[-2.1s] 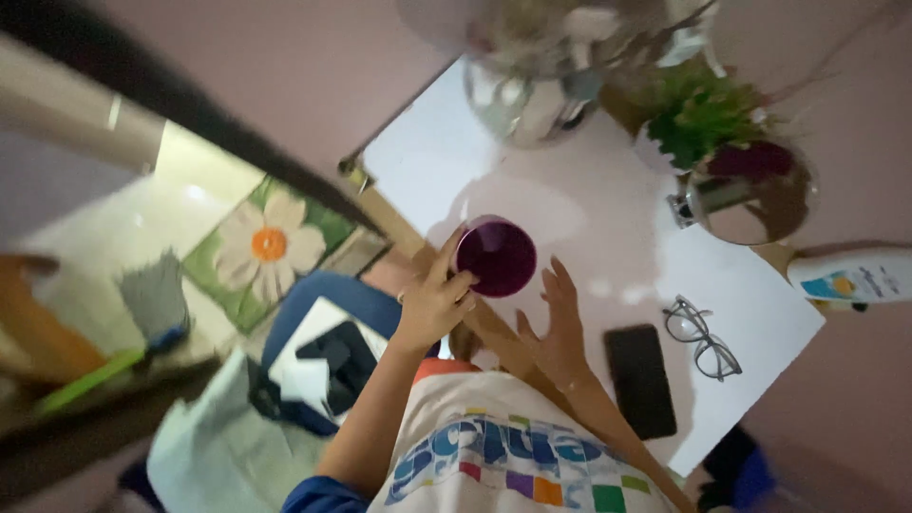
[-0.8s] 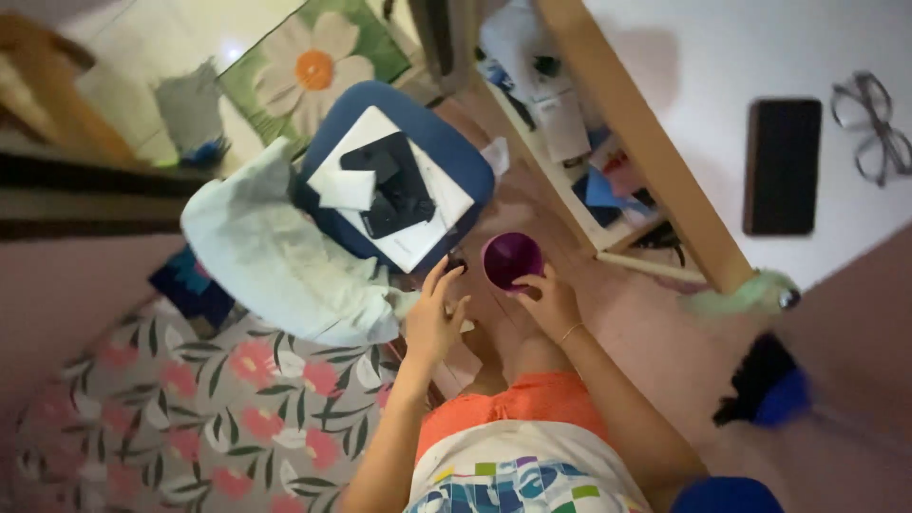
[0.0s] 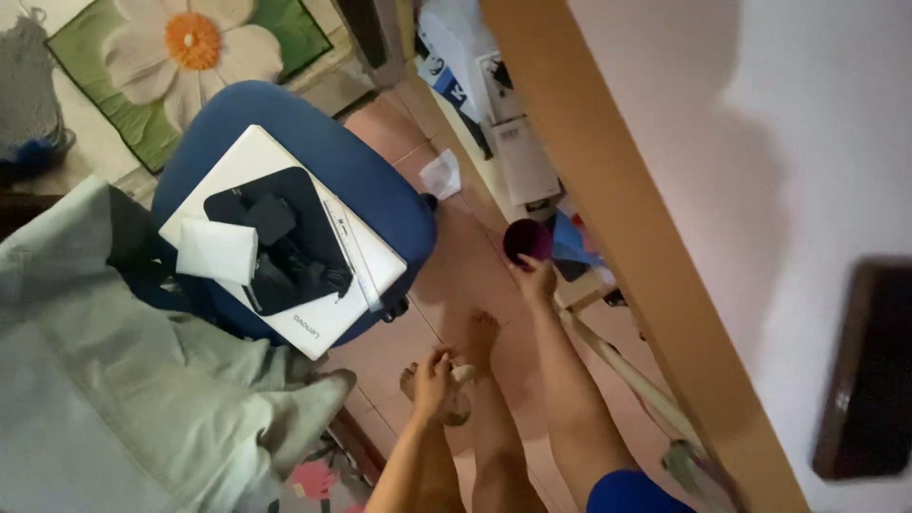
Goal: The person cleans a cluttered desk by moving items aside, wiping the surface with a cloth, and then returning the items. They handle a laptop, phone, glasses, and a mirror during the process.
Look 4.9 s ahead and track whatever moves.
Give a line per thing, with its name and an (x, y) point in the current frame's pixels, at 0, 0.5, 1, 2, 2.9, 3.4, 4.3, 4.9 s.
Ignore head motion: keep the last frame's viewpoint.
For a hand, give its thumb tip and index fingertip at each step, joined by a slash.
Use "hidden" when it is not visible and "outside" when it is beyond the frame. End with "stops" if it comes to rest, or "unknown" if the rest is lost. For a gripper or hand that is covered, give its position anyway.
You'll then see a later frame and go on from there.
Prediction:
purple plastic cup: (527, 242) (528, 216) (526, 218) (526, 218) (526, 218) hidden hidden hidden
black smartphone: (869, 370) (869, 370) (882, 364) (255, 312) (272, 299) (272, 299) (272, 299) hidden
beige wiping cloth: (457, 393) (477, 371) (468, 458) (254, 411) (390, 361) outside (693, 237) outside
left hand: (446, 353)/(451, 349) (459, 342)/(470, 338) (465, 397)/(470, 387) (237, 369)/(240, 359) (339, 333)/(359, 342) outside/(769, 319) (823, 191)/(805, 166) outside
right hand: (509, 264)/(519, 254) (527, 244)/(548, 219) (840, 466)/outside (255, 352)/(239, 306) (473, 300)/(476, 280) outside (656, 269)/(673, 237) outside

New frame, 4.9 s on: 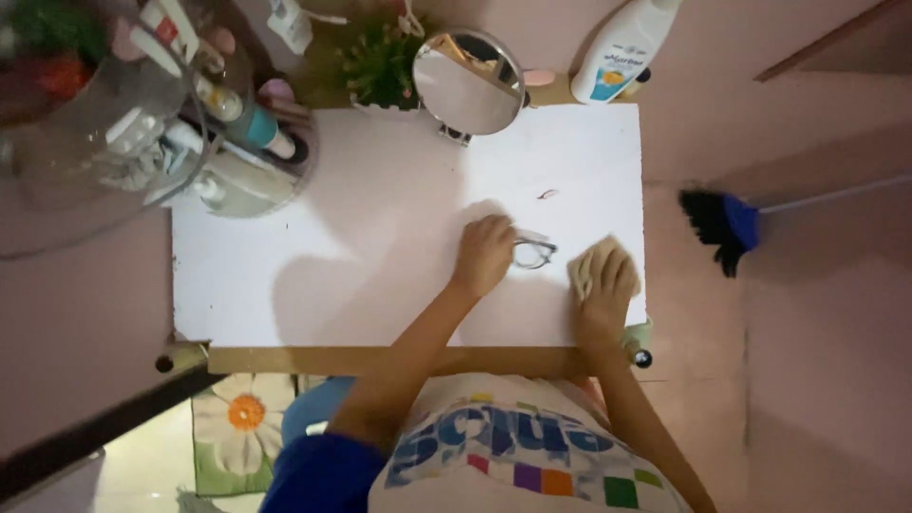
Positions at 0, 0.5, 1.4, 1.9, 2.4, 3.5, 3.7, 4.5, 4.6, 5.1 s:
beige wiping cloth: (598, 271) (453, 261) (365, 327) (556, 226) (566, 222) (481, 116) (459, 121) (445, 191) (450, 259) (454, 117)
dark-framed eyeglasses: (522, 249) (342, 290) (283, 311) (355, 192) (371, 189) (330, 192) stops
round tabletop mirror: (469, 83) (469, 83) (469, 83) (469, 83) (469, 83) (396, 126) (366, 149) (348, 178) (379, 164) (348, 165)
left hand: (508, 248)/(512, 240) (339, 303)/(327, 298) (289, 332)/(269, 322) (356, 211)/(348, 201) (358, 200)/(347, 183) (431, 176)/(420, 172) (398, 198)/(382, 190) (387, 227)/(378, 220) (401, 218)/(392, 211) (382, 219)/(372, 209)
right hand: (586, 284)/(591, 254) (458, 257)/(439, 247) (360, 342)/(344, 330) (559, 233)/(551, 201) (552, 241)/(562, 190) (474, 140)/(475, 119) (451, 141)/(447, 125) (446, 216)/(438, 209) (452, 277)/(444, 269) (460, 139)/(460, 140)

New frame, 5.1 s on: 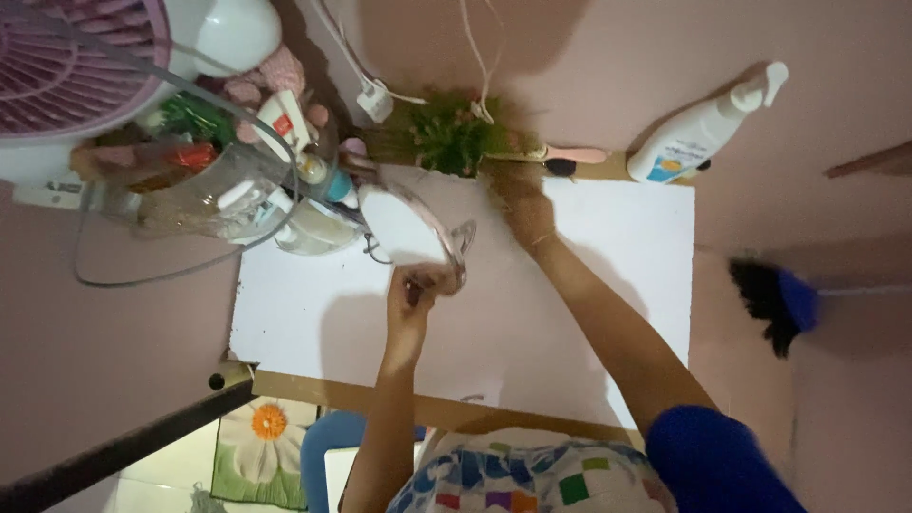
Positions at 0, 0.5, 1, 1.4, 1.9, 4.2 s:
beige wiping cloth: (510, 187) (520, 312) (534, 206) (483, 343) (532, 360) (444, 373)
dark-framed eyeglasses: (379, 248) (379, 248) (379, 248) (379, 248) (379, 248) (384, 294)
round tabletop mirror: (410, 235) (418, 242) (407, 238) (461, 228) (506, 174) (512, 179)
left hand: (434, 286)/(426, 276) (429, 291)/(422, 283) (425, 286)/(418, 279) (468, 268)/(453, 264) (510, 214)/(499, 204) (377, 298)/(382, 286)
right hand: (514, 207)/(513, 208) (525, 329)/(510, 320) (528, 214)/(524, 211) (478, 358)/(468, 350) (532, 385)/(511, 370) (451, 376)/(451, 375)

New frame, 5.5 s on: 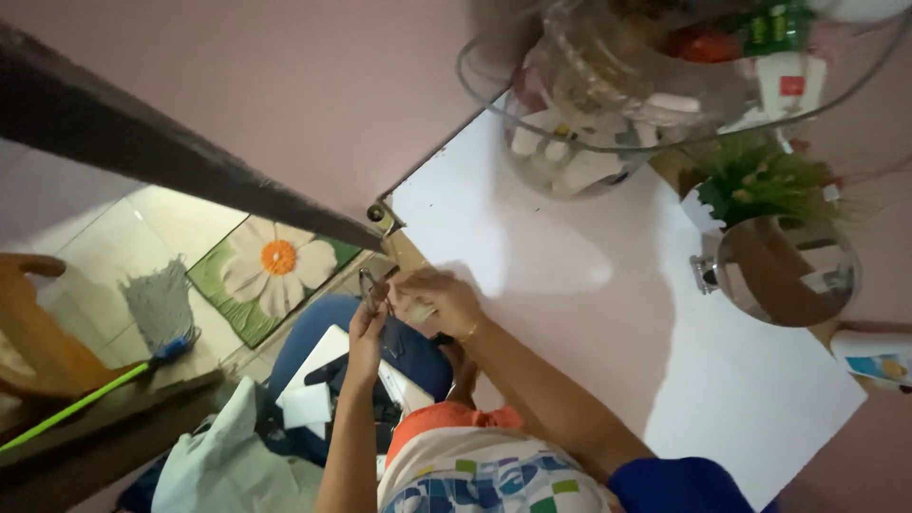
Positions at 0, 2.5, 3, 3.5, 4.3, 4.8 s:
beige wiping cloth: (419, 301) (477, 407) (520, 443) (654, 403) (689, 350) (780, 401)
dark-framed eyeglasses: (372, 294) (453, 346) (507, 411) (564, 506) (590, 369) (598, 340)
left hand: (381, 307)/(381, 286) (453, 341)/(465, 340) (504, 417)/(510, 414) (572, 497)/(571, 486) (579, 371)/(599, 354) (596, 341)/(601, 340)
right hand: (421, 279)/(421, 284) (597, 342)/(596, 340) (546, 447)/(541, 426) (647, 409)/(645, 387) (681, 367)/(684, 339) (792, 413)/(795, 403)

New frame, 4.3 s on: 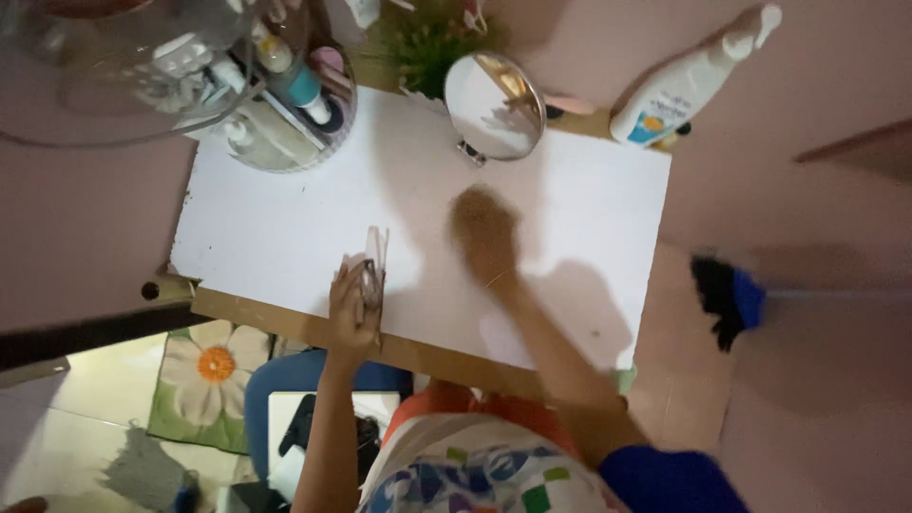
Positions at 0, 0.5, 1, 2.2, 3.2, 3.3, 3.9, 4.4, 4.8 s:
beige wiping cloth: (477, 215) (561, 208) (666, 192) (588, 306) (652, 182) (628, 189) (557, 152) (503, 272) (441, 359)
dark-framed eyeglasses: (372, 292) (394, 260) (388, 243) (451, 237) (484, 217) (477, 236) (474, 325) (415, 399) (402, 418)
left hand: (374, 299)/(366, 275) (395, 262)/(398, 259) (387, 247)/(395, 237) (448, 240)/(444, 243) (495, 200)/(482, 182) (489, 219)/(487, 219) (476, 326)/(482, 330) (417, 402)/(420, 395) (406, 418)/(395, 405)
right hand: (482, 234)/(466, 210) (577, 210)/(568, 202) (656, 190)/(674, 187) (567, 316)/(578, 293) (634, 206)/(658, 165) (604, 225)/(619, 189) (553, 177)/(537, 147) (512, 299)/(484, 299) (450, 371)/(419, 370)

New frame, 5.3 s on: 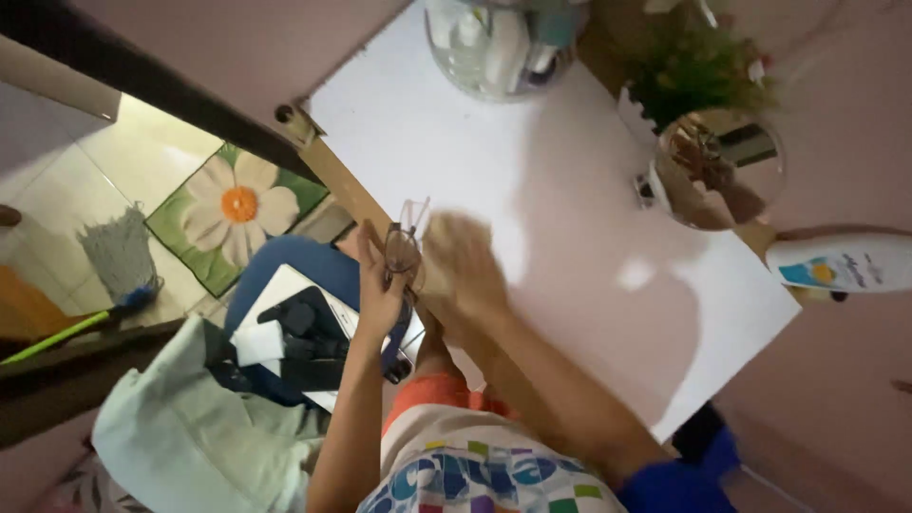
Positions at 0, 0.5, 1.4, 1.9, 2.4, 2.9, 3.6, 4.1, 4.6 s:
beige wiping cloth: (455, 242) (512, 122) (447, 145) (514, 141) (382, 74) (359, 109) (362, 140) (340, 97) (341, 180)
dark-framed eyeglasses: (403, 262) (353, 217) (359, 223) (356, 225) (296, 210) (304, 211) (307, 229) (304, 229) (295, 236)
left hand: (402, 271)/(389, 231) (350, 231)/(367, 221) (349, 238)/(362, 236) (346, 234)/(352, 241) (290, 221)/(313, 188) (292, 225)/(292, 215) (299, 238)/(300, 220) (300, 242)/(291, 242) (290, 257)/(303, 230)
right hand: (455, 265)/(433, 229) (494, 134)/(499, 109) (442, 168)/(437, 124) (494, 161)/(498, 126) (374, 95)/(365, 72) (352, 132)/(338, 96) (352, 156)/(340, 123) (340, 112)/(329, 91) (331, 210)/(317, 170)

